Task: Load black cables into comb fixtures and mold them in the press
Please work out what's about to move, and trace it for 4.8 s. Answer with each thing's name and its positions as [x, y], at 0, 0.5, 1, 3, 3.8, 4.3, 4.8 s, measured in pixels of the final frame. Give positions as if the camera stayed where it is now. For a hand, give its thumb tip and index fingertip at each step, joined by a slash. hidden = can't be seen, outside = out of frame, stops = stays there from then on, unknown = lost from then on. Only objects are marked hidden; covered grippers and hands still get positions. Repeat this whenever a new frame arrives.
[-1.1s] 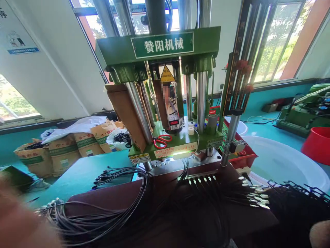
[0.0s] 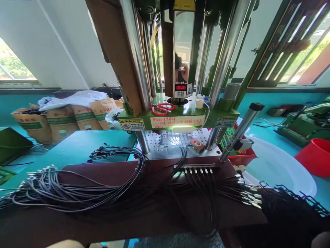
metal comb fixture: hidden hidden hidden hidden [174, 151] [190, 153] [182, 155]
bunch of black cables: [181, 158] [182, 157] [183, 156] [185, 155] [183, 194] [83, 142] [121, 149]

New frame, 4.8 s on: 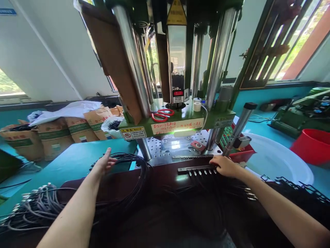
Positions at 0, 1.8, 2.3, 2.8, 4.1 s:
bunch of black cables: [209, 189] [189, 153] [189, 154] [188, 154] [187, 157]
left hand: [114, 148]/[116, 158] [181, 142]/[183, 143] [168, 145]/[169, 141] [174, 139]/[172, 140] unknown

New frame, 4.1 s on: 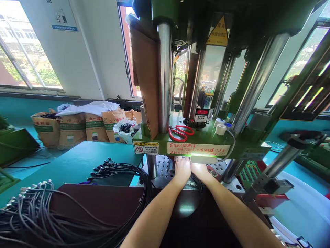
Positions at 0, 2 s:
right hand: [189, 157]/[187, 157] [202, 160]/[200, 162]

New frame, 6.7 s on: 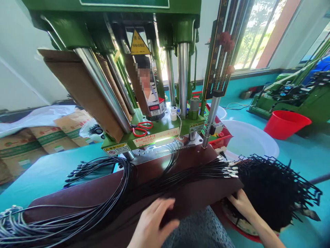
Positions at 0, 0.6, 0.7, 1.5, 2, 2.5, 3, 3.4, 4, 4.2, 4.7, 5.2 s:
metal comb fixture: [166, 154] [166, 154] [166, 154] [166, 154] [166, 154] [166, 154] [178, 153] [204, 167] [200, 164] [205, 165] [201, 165] [205, 167]
bunch of black cables: hidden hidden hidden [216, 158] [205, 192] [202, 191] [185, 186] [197, 187] [198, 185] [189, 180] [197, 183] [188, 182]
left hand: [173, 225]/[173, 205] [192, 172]/[191, 171] [190, 169]/[190, 170] [193, 183]/[191, 184] [211, 193]/[216, 202] [205, 180]/[207, 189] [188, 176]/[190, 181] [208, 178]/[202, 182] [206, 176]/[203, 182] [194, 168]/[195, 173] [207, 178]/[202, 182] [191, 167]/[193, 173]
right hand: [227, 192]/[225, 185] [246, 206]/[238, 191] [246, 206]/[238, 192] [217, 143]/[208, 141] [207, 167]/[191, 162] [192, 165]/[183, 172] [192, 158]/[189, 155] [211, 170]/[204, 165] [208, 173]/[202, 166] [211, 171]/[205, 165] stops

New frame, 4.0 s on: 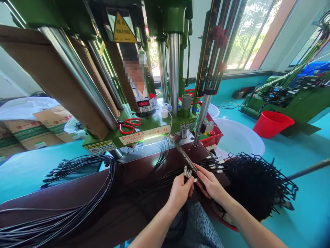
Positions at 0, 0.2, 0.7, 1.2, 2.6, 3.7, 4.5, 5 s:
metal comb fixture: [189, 162] [193, 163] [189, 164] [194, 165] [186, 167] [186, 169] stops
bunch of black cables: [186, 183] [177, 179] [185, 182] [176, 181] [182, 188] stops
left hand: [194, 174]/[191, 180] [182, 166]/[183, 172] [195, 176]/[190, 180] [179, 165]/[182, 171] [182, 166]/[183, 175] [177, 166]/[177, 175] [175, 167]/[176, 177] [174, 167]/[171, 178]
right hand: [196, 171]/[191, 164] [199, 169]/[194, 163] [198, 171]/[192, 165] [200, 171]/[194, 164] [197, 176]/[190, 168] stops

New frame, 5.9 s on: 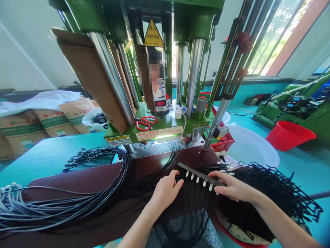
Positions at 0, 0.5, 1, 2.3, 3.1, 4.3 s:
metal comb fixture: [200, 175] [177, 160] stops
bunch of black cables: [194, 196] [182, 178] [182, 174] stops
left hand: [183, 179]/[182, 176] [167, 178]/[168, 180] [155, 153]/[155, 158] [155, 157]/[156, 160] stops
right hand: [214, 187]/[207, 178] [190, 158]/[185, 157] [188, 148]/[183, 149] [189, 149]/[184, 151] [190, 150]/[184, 152] [189, 144]/[183, 145]

